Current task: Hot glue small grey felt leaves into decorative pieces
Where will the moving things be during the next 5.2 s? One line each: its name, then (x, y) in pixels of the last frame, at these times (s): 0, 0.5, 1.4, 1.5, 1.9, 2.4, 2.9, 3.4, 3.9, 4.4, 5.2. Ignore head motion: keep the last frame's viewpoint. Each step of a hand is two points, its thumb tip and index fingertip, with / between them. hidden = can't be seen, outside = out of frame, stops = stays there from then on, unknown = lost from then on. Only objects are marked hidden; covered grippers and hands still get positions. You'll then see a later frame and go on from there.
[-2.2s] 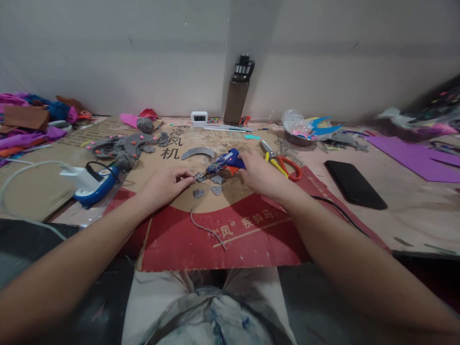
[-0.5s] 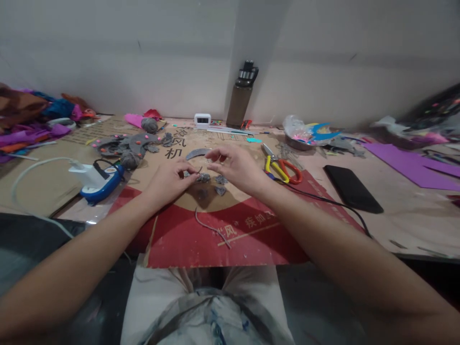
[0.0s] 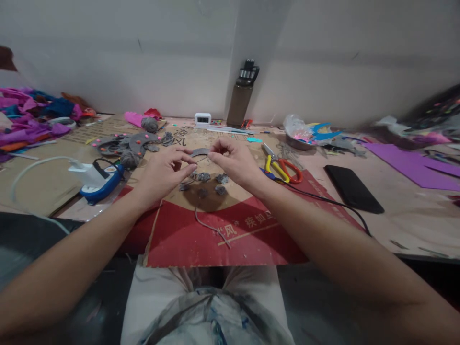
thin grey felt strip: (201, 161) (200, 169) (200, 182) (200, 182) (200, 183) (201, 184) (201, 183) hidden hidden hidden hidden
left hand: (196, 166)/(194, 166) (194, 174)/(193, 176) (199, 186)/(199, 185) (197, 186)/(199, 185) (197, 188)/(200, 187) (198, 190)/(201, 192) (198, 189)/(200, 192) (198, 190)/(199, 192) (197, 191)/(200, 194) (197, 191)/(197, 196) (195, 183)/(189, 189)
right hand: (211, 155)/(213, 158) (209, 162)/(210, 164) (209, 175)/(206, 177) (209, 175)/(205, 176) (209, 176)/(206, 178) (207, 176)/(204, 176) (209, 175)/(202, 172) (205, 176)/(207, 174) (203, 180)/(209, 176) (212, 178)/(209, 175) (211, 171)/(210, 173)

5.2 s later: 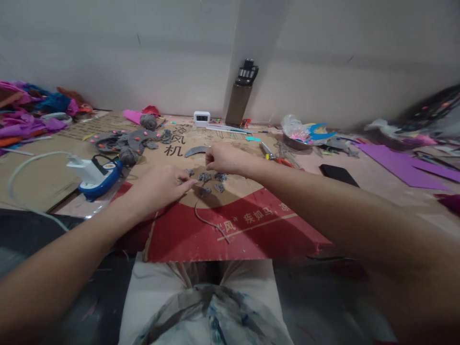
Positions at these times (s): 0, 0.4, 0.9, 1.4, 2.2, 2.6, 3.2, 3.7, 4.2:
left hand: (195, 180)/(188, 186) (200, 186)/(202, 187) (202, 188)/(204, 189) (201, 187)/(203, 187) (199, 176)/(202, 175) (198, 168)/(198, 169) (191, 153)/(190, 155) (182, 173)/(189, 171) (184, 164)/(191, 161)

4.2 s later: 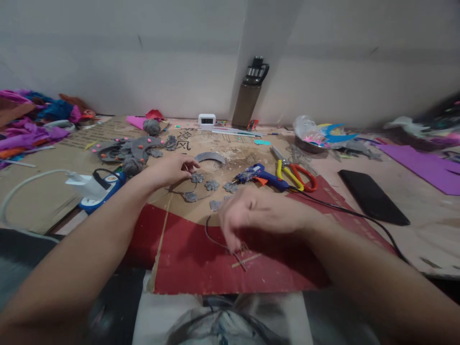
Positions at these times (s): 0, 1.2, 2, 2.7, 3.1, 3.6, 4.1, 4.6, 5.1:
thin grey felt strip: (217, 243) hidden (219, 246) (221, 244) (216, 208) (230, 169) (251, 166) (230, 177) hidden
left hand: (192, 174)/(199, 169) (199, 159)/(197, 159) (216, 173)/(216, 172) (215, 172)/(215, 172) (225, 163)/(225, 176) (230, 183)/(223, 188) (209, 170)/(207, 173) (236, 180)/(227, 181) (219, 183)/(216, 182)
right hand: (228, 221)/(232, 248) (204, 254)/(207, 258) (206, 237)/(203, 246) (211, 219)/(204, 224) (224, 189)/(221, 192) (242, 160)/(238, 163) (263, 148)/(259, 149) (233, 174)/(230, 175) (265, 174)/(268, 177)

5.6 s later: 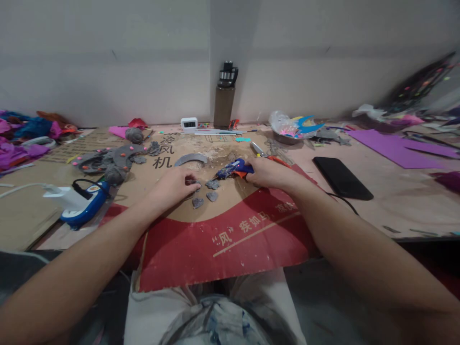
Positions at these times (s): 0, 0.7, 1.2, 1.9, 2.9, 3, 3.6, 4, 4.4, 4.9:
blue hot glue gun: (237, 169) (238, 166) (236, 162) (239, 156) (238, 155) (238, 155) (239, 155) (237, 157) stops
left hand: (201, 186)/(197, 186) (217, 187)/(206, 186) (209, 177)/(207, 182) (203, 174)/(198, 179) (202, 177)/(206, 176) stops
right hand: (249, 176)/(246, 173) (247, 175)/(248, 172) (248, 174)/(244, 169) (246, 172)/(244, 162) (249, 171)/(241, 161) (249, 171)/(241, 160) (249, 171)/(243, 160) (250, 173)/(239, 159) (248, 174)/(236, 161) (246, 173)/(235, 159)

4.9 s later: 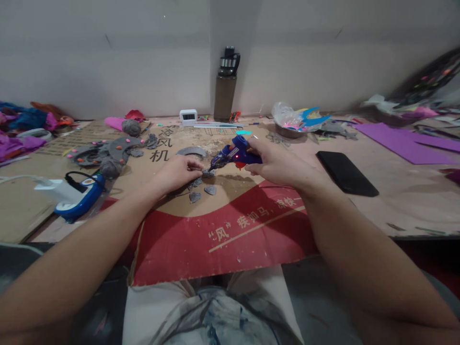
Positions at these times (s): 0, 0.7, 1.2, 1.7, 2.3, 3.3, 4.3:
right hand: (245, 167)/(234, 152) (244, 170)/(230, 153) (243, 171)/(230, 151) (244, 170)/(232, 150) (244, 170)/(233, 150) (246, 171)/(235, 152) (246, 166)/(246, 167)

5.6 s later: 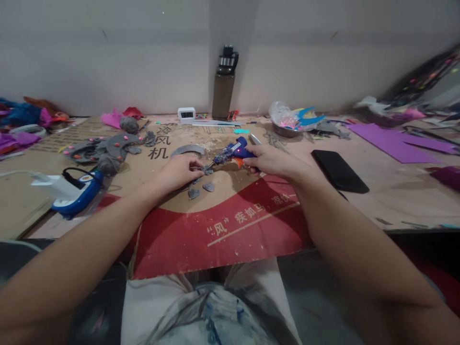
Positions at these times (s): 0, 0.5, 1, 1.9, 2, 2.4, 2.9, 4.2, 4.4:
blue hot glue gun: (235, 150) (234, 150) (236, 144) (237, 155) (236, 156) hidden hidden (247, 158) (247, 158)
left hand: (203, 173)/(203, 169) (202, 173)/(203, 169) (203, 173)/(203, 171) (200, 161)/(199, 157) (200, 160)/(199, 154) (205, 158)/(204, 150) (208, 156)/(207, 151) (202, 178)/(206, 176) (203, 179)/(207, 179)
right hand: (242, 163)/(242, 164) (245, 161)/(241, 161) (250, 155)/(244, 152) (242, 157)/(244, 156) (238, 153)/(240, 151) (212, 157)/(208, 157) (212, 151)/(216, 158) (208, 162)/(208, 167) (208, 163)/(208, 168)

